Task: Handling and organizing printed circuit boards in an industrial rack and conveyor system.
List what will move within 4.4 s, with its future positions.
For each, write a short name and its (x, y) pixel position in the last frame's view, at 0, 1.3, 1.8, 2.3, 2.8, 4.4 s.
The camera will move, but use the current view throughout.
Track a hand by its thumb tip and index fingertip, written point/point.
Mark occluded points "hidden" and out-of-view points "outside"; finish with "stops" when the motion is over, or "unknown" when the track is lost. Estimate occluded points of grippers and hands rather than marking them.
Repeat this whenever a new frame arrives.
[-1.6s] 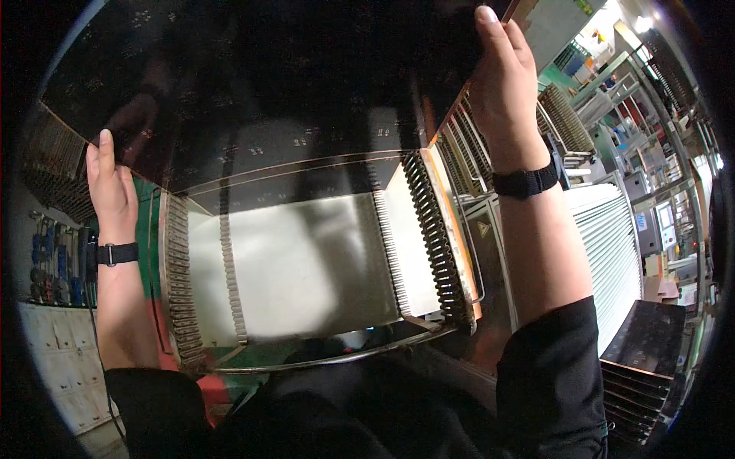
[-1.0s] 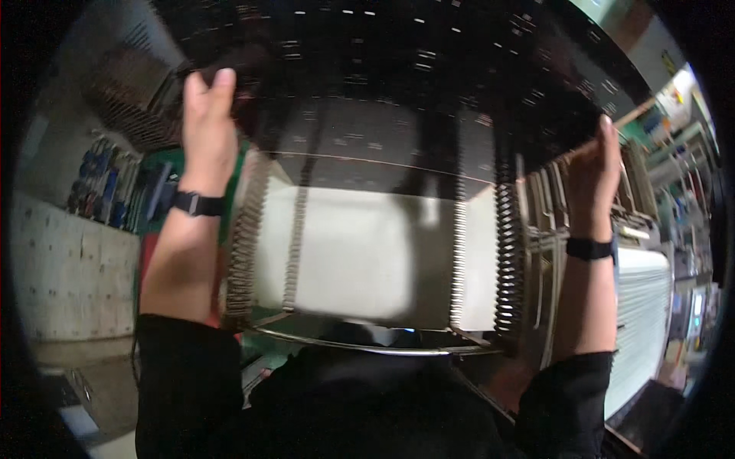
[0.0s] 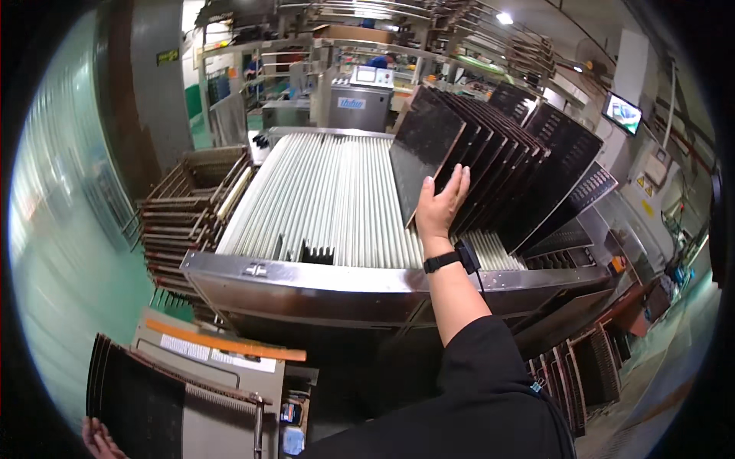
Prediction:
black printed circuit board: (425, 149) (82, 381) hidden hidden (84, 426) outside
right hand: (427, 181)/(458, 166) (181, 196)/(158, 159) (85, 289)/(57, 274) (52, 323)/(50, 315) (58, 315)/(57, 312) (464, 182)/(497, 172)

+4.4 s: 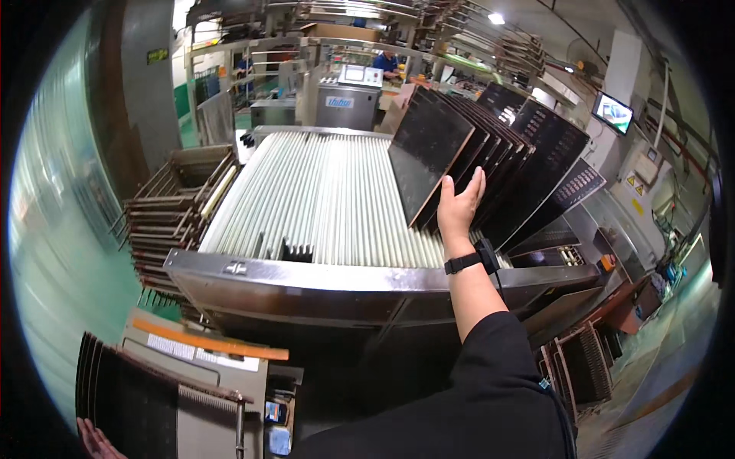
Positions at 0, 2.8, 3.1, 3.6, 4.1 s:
black printed circuit board: (428, 151) (80, 412) (81, 417) (86, 412) (86, 400)

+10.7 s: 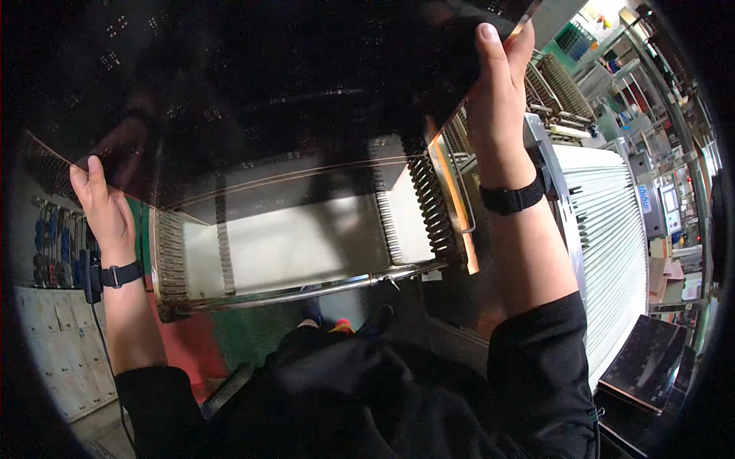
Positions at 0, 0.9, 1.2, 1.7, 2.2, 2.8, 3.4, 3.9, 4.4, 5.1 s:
black printed circuit board: (281, 86) (282, 134) (298, 164) (298, 164) (298, 164) (298, 164) (298, 164) (298, 164) (298, 164) hidden
black printed circuit board: (645, 361) (645, 361) (645, 361) (645, 361) (645, 361) (645, 361) (648, 387) (624, 358) (222, 90) (268, 114)
left hand: (91, 158)/(93, 145) (107, 190)/(94, 175) (102, 249)/(97, 221) (219, 314)/(212, 286) (291, 256)/(300, 227) (357, 241)/(370, 221) (362, 252)/(378, 225) unknown
right hand: (495, 24)/(497, 3) (535, 116)/(528, 86) (419, 310)/(419, 303) (380, 289)/(377, 278) (425, 324)/(420, 319) (631, 399)/(638, 413) (652, 393)/(654, 391) unknown

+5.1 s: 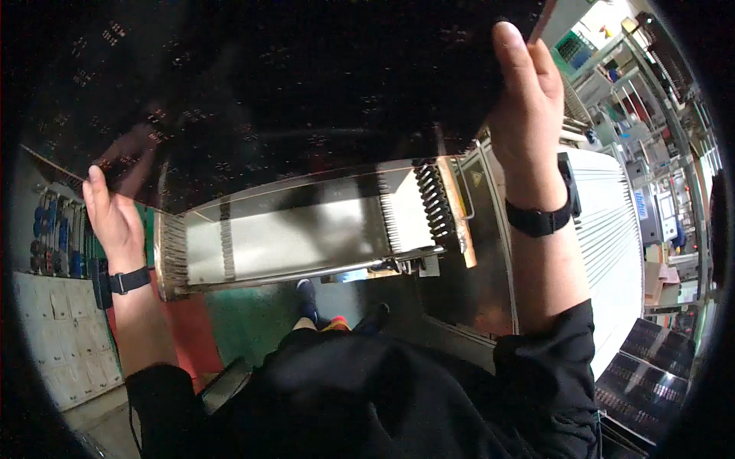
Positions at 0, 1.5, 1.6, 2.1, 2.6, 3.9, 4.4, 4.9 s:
black printed circuit board: (287, 92) (284, 170) (286, 171) (253, 85) (253, 98) (360, 129) stops
slotted metal board rack: (304, 224) (304, 224) (304, 224) (304, 224) (304, 224) (310, 182) (274, 130) (278, 144)
left hand: (93, 167)/(108, 151) (150, 220)/(133, 200) (167, 231)/(142, 208) (70, 169)/(51, 128) (86, 175)/(67, 138) (356, 274)/(353, 256) (245, 240)/(229, 217) (224, 253)/(213, 237)
right hand: (506, 25)/(490, 41) (469, 152)/(476, 128) (450, 173)/(464, 145) (546, 113)/(547, 80) (530, 124)/(527, 92) (447, 233)/(440, 236) (398, 203)/(395, 192) (372, 155)/(385, 133)

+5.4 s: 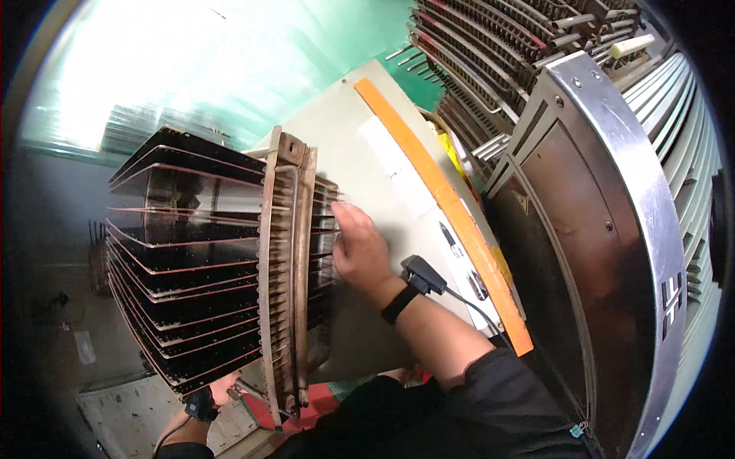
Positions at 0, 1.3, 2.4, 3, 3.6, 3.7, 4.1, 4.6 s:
slotted metal board rack: (241, 275) (245, 269) (243, 275) (243, 286) (265, 218) stops
left hand: (247, 391)/(231, 380) (250, 386)/(236, 370) (253, 384)/(235, 367) (295, 388)/(283, 363) (282, 358)/(279, 330) (284, 365)/(285, 337) (281, 358)/(289, 342) (287, 361)/(290, 345)
right hand: (342, 239)/(339, 205) (347, 260)/(338, 233) (347, 281)/(333, 258) outside (627, 440)/(653, 417) (632, 438)/(655, 417) (650, 425)/(657, 414) unknown

